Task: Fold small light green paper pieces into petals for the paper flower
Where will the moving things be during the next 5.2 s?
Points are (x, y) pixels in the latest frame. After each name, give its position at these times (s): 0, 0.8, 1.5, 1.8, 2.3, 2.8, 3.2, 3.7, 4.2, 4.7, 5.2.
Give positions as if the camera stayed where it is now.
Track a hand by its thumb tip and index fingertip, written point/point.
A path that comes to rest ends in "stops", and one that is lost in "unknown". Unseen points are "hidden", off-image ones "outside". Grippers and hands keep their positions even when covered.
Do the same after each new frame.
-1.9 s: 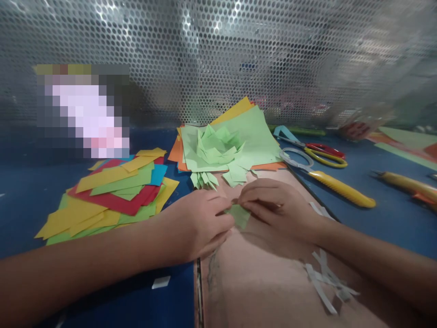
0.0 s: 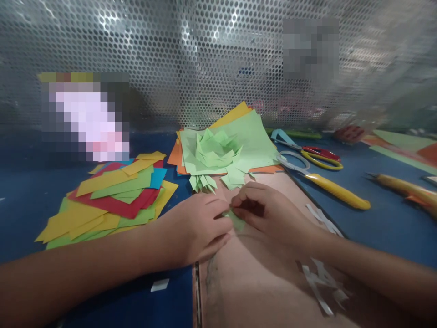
left hand: (232, 235)/(220, 234) (232, 236)/(223, 236) (234, 238)/(228, 238) (234, 238)/(228, 240) (231, 236)/(228, 236) (233, 237)/(228, 237) (231, 237)/(227, 238) (229, 238)/(227, 237) (233, 239)/(230, 235) (230, 237)/(227, 233) (229, 238)/(224, 232)
right hand: (243, 210)/(237, 211) (245, 207)/(236, 209) (242, 210)/(239, 216) (237, 210)/(234, 218) (239, 213)/(240, 212) (241, 216)/(241, 214) (244, 214)/(243, 218) (246, 219)/(246, 230) (248, 216)/(244, 215) (247, 215)/(246, 213) (245, 213)/(246, 211)

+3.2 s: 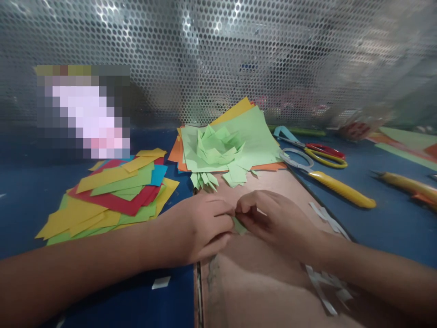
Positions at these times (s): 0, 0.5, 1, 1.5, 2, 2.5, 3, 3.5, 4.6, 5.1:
left hand: (233, 236)/(229, 236) (231, 236)/(228, 235) (235, 237)/(232, 233) (232, 235)/(229, 231) (230, 236)/(226, 230) (231, 233)/(228, 231) (229, 235)/(224, 233) (230, 233)/(223, 230) (227, 232)/(226, 231) (229, 234)/(232, 225)
right hand: (246, 213)/(245, 216) (248, 217)/(248, 228) (250, 214)/(246, 213) (249, 213)/(248, 211) (248, 211)/(248, 209) (246, 211)/(248, 209) (245, 210)/(246, 206) (248, 209)/(246, 207) (248, 213)/(246, 209) (248, 215)/(243, 216)

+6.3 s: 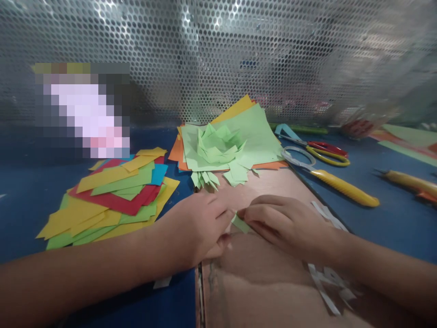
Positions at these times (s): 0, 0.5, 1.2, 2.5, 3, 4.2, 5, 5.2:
right hand: (253, 217)/(249, 225) (252, 218)/(250, 225) (252, 219)/(246, 225) (248, 213)/(245, 210) (250, 218)/(240, 216) (253, 225)/(241, 216) (256, 217)/(245, 216) (257, 230)/(245, 212)

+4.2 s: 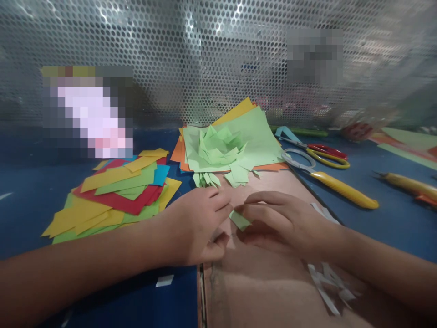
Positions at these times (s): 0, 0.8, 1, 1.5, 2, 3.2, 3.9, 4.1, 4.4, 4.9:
small light green paper piece: (240, 220) (241, 216) (245, 217) (245, 210) (243, 209) (241, 206) (240, 204) (240, 204) (242, 207) (245, 208)
left hand: (226, 234)/(229, 223) (229, 236)/(231, 223) (232, 238)/(233, 229) (233, 243)/(242, 229) (229, 234)/(245, 229) (228, 235)/(244, 232) (228, 238)/(246, 232) stops
right hand: (254, 225)/(242, 217) (257, 217)/(246, 216) (258, 231)/(246, 213) (252, 221)/(242, 204) (255, 218)/(248, 223) (249, 213)/(252, 218) (247, 214)/(253, 218) (250, 211)/(249, 211) (252, 210)/(248, 215) (264, 211)/(255, 223)

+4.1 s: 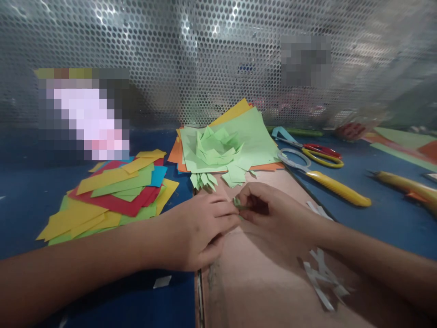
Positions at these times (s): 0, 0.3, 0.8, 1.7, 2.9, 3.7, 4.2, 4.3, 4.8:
right hand: (247, 211)/(246, 211) (249, 210)/(245, 215) (260, 211)/(251, 223) (251, 214)/(245, 218) (248, 208)/(249, 214) (250, 211)/(248, 214) (250, 211)/(250, 213) (251, 210)/(249, 212) (255, 203)/(248, 201)

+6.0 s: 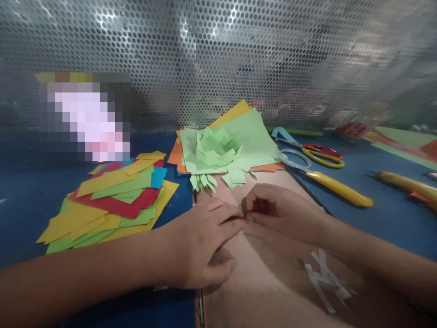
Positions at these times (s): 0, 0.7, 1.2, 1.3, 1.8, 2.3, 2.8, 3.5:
small light green paper piece: (241, 210) (240, 213) (241, 212) (241, 212) (240, 214) stops
left hand: (235, 262)/(249, 228) (236, 261)/(251, 235) (239, 261)/(249, 229) (239, 260)/(249, 229) (243, 263)/(248, 232) (241, 262)/(241, 226) stops
right hand: (251, 213)/(250, 214) (249, 209)/(243, 209) (247, 206)/(241, 209) (248, 207)/(243, 210) (246, 208)/(240, 213) (247, 208)/(239, 212) (249, 208)/(241, 214) (249, 212)/(242, 216)

